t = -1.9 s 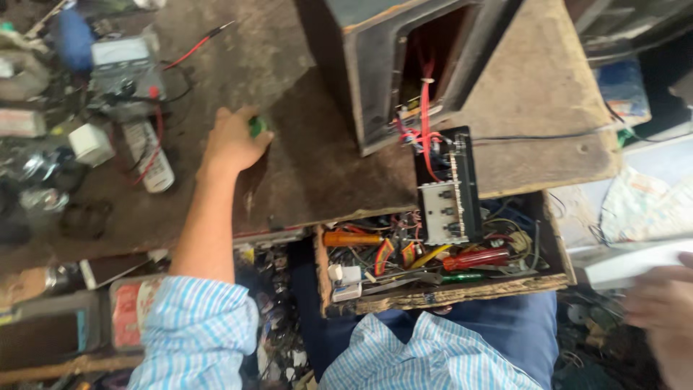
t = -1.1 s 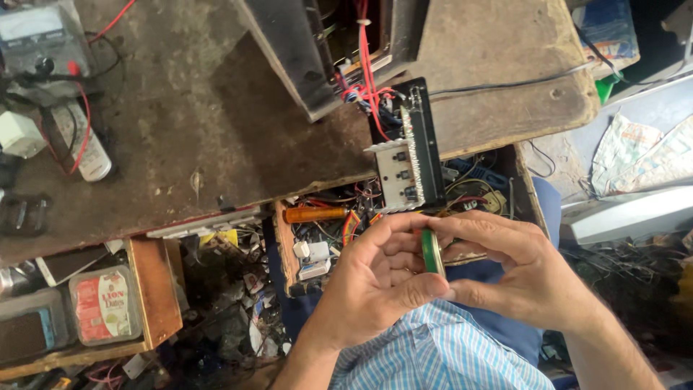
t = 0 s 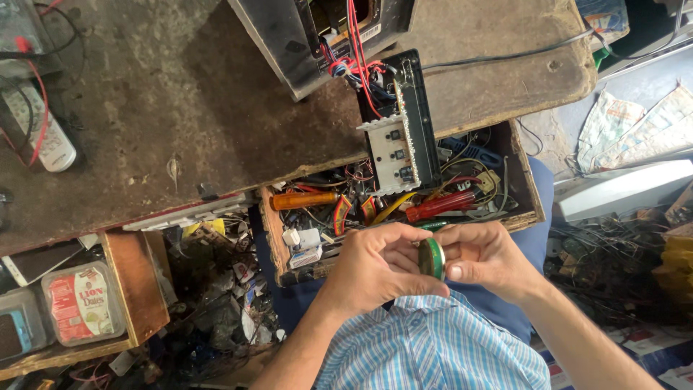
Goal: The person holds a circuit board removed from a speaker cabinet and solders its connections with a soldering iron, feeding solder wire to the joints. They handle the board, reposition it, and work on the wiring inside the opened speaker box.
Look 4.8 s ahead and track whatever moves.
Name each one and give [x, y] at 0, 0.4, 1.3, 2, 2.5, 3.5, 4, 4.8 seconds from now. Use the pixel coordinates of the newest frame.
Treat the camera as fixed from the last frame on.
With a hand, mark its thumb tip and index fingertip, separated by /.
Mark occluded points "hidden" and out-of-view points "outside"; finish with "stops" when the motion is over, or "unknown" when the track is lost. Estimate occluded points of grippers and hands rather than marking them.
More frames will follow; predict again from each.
small round green flux tin: [431, 260] [428, 258] [296, 204] [329, 203] [348, 201] [352, 207] [382, 202] [343, 152]
small thin screwdriver: hidden hidden hidden hidden [533, 169] [434, 205] [438, 194] [451, 186]
left hand: [441, 289]/[438, 242] [436, 287]/[431, 246] [287, 220]/[305, 195] [326, 213]/[323, 174] [356, 229]/[334, 164] [389, 215]/[274, 183] [362, 244]/[304, 170] [299, 154]/[330, 132]
right hand: [451, 273]/[429, 246] [441, 266]/[429, 249] [455, 202]/[446, 185] [447, 179]/[443, 179] [540, 192]/[524, 170] [397, 243]/[403, 204] [406, 213]/[405, 182] [456, 185]/[448, 176]

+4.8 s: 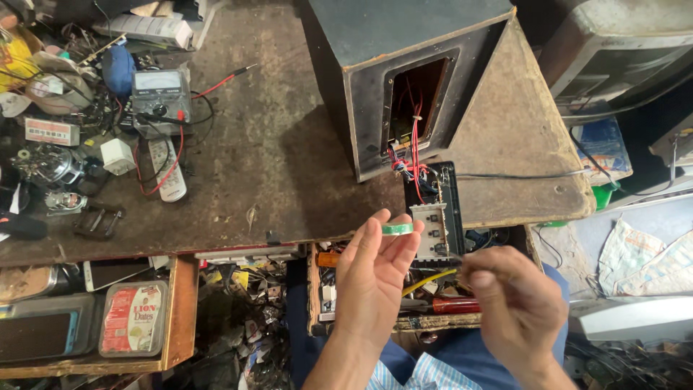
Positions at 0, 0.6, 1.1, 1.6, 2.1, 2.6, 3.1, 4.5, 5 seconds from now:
small round green flux tin: [396, 229] [405, 237] [408, 239] [397, 242] [416, 326] [428, 325] [424, 318] [436, 282] [441, 162]
small thin screwdriver: [472, 269] [444, 283] [441, 291] [519, 264] hidden hidden hidden hidden hidden
left hand: [368, 224]/[388, 214] [379, 232]/[393, 229] [386, 240]/[396, 227] [395, 244]/[392, 216] [405, 323]/[410, 303] [427, 325]/[433, 300] [418, 329]/[424, 301] [401, 330]/[391, 283] [361, 333]/[354, 309]
right hand: [476, 268]/[471, 261] [434, 281]/[439, 267] [425, 280]/[431, 267] [485, 263]/[477, 251] [452, 326]/[448, 284] [438, 357]/[423, 305] [434, 349]/[423, 298] [433, 305]/[439, 258] [420, 168]/[443, 126]

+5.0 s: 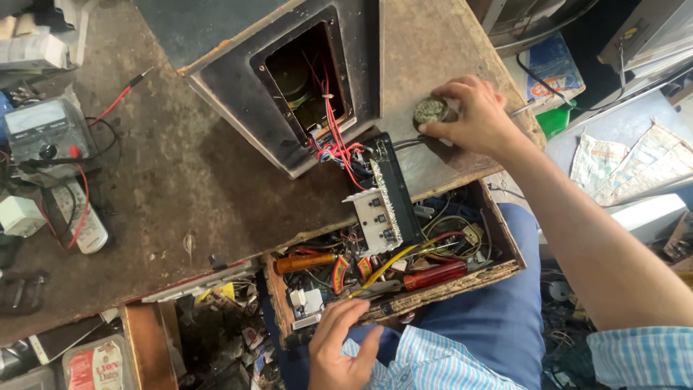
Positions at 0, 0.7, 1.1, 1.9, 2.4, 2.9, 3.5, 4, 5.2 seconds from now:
small round green flux tin: [431, 114] [447, 107] stops
wooden tool drawer: [392, 260] [399, 253] [412, 207] stops
circuit board with black panel and heatsink: [382, 197] [382, 197] [395, 184] [396, 181] [388, 176] [401, 163] [402, 171] [400, 176] [379, 193]
left hand: [377, 327]/[365, 304] [340, 314]/[291, 297] [354, 218]/[321, 192] [385, 216]/[355, 161] [373, 233]/[354, 158] [391, 235]/[361, 154] [396, 204]/[352, 149] [382, 218]/[339, 158] [350, 199]/[320, 147]
right hand: [407, 126]/[425, 67] [458, 283]/[455, 274] [448, 236]/[439, 234] [410, 257]/[421, 242] [387, 258]/[404, 250] [415, 279]/[425, 273] [409, 246]/[409, 225] [360, 186]/[353, 179] [581, 88]/[568, 77]

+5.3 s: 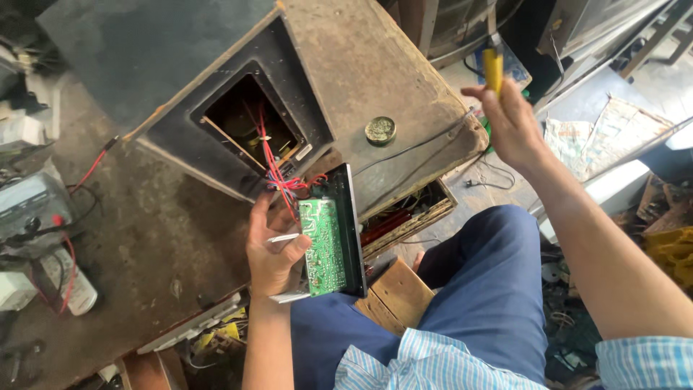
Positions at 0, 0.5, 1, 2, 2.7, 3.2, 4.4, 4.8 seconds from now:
circuit board with black panel and heatsink: [326, 238] [344, 217] [340, 218] [352, 221] [353, 214] [355, 204] [356, 209] [350, 197]
yellow-handled soldering iron: [493, 63] [549, 129] [452, 130] [502, 169] [489, 214] [483, 216] [449, 237] [460, 241]
left hand: [309, 238]/[273, 186] [337, 219]/[297, 167] [339, 224]/[300, 163] [359, 225]/[306, 172] [366, 214]/[327, 188] [371, 199]/[349, 182] [353, 216]/[335, 191] [355, 205]/[340, 176]
right hand: [481, 74]/[471, 73] [533, 158]/[536, 139] [466, 142]/[466, 123] [512, 181]/[512, 160] [503, 223]/[476, 220] [494, 215]/[462, 219] [466, 256]/[463, 230] [475, 255]/[474, 232]

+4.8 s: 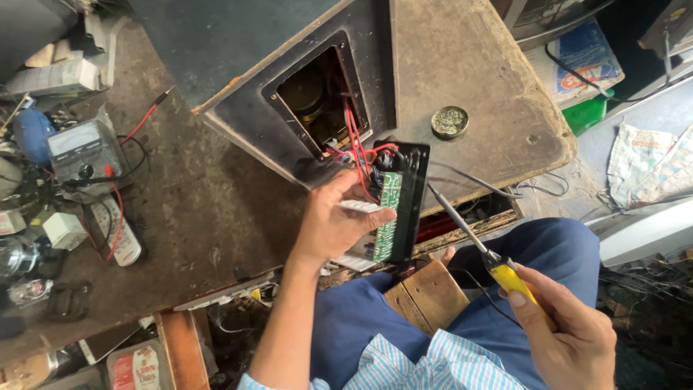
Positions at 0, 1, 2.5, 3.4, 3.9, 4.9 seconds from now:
circuit board with black panel and heatsink: [389, 208] [393, 202] [372, 184] [372, 181] [366, 182] [361, 183]
yellow-handled soldering iron: [502, 273] [469, 262] [435, 239] [434, 235] [431, 236] [423, 236]
left hand: [393, 218]/[381, 182] [381, 212]/[373, 182] [366, 198]/[349, 162] [369, 199]/[353, 160] [364, 205]/[348, 161] [357, 205]/[343, 164]
right hand: [517, 293]/[520, 267] [485, 284]/[488, 259] [447, 261]/[445, 233] [443, 256]/[443, 229] [444, 257]/[444, 231] [434, 257]/[433, 230]

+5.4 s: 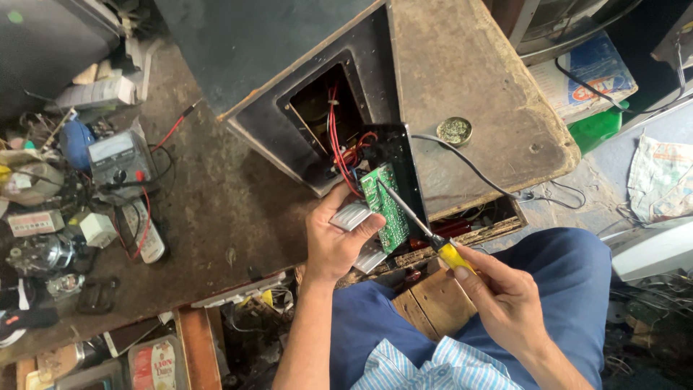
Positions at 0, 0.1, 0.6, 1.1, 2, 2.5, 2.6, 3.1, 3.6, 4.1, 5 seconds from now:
yellow-handled soldering iron: [447, 252] [450, 253] [453, 252] [449, 246] [460, 256] [538, 247] [602, 209] [508, 258] [456, 249] [457, 248] [486, 244]
left hand: [385, 219]/[371, 179] [385, 219]/[374, 180] [390, 216]/[377, 177] [393, 210]/[381, 173] [400, 216]/[387, 179] [401, 216]/[384, 176] [399, 216]/[383, 180] [390, 217]/[361, 175] [380, 217]/[359, 177] [382, 217]/[360, 179] [386, 217]/[364, 178]
right hand: [461, 274]/[456, 248] [462, 274]/[459, 248] [468, 274]/[463, 249] [460, 272]/[460, 245] [473, 280]/[470, 253] [552, 272]/[558, 243] [593, 242]/[603, 216] [520, 280]/[526, 250] [468, 269]/[470, 243] [470, 269]/[471, 240] [509, 269]/[510, 240]

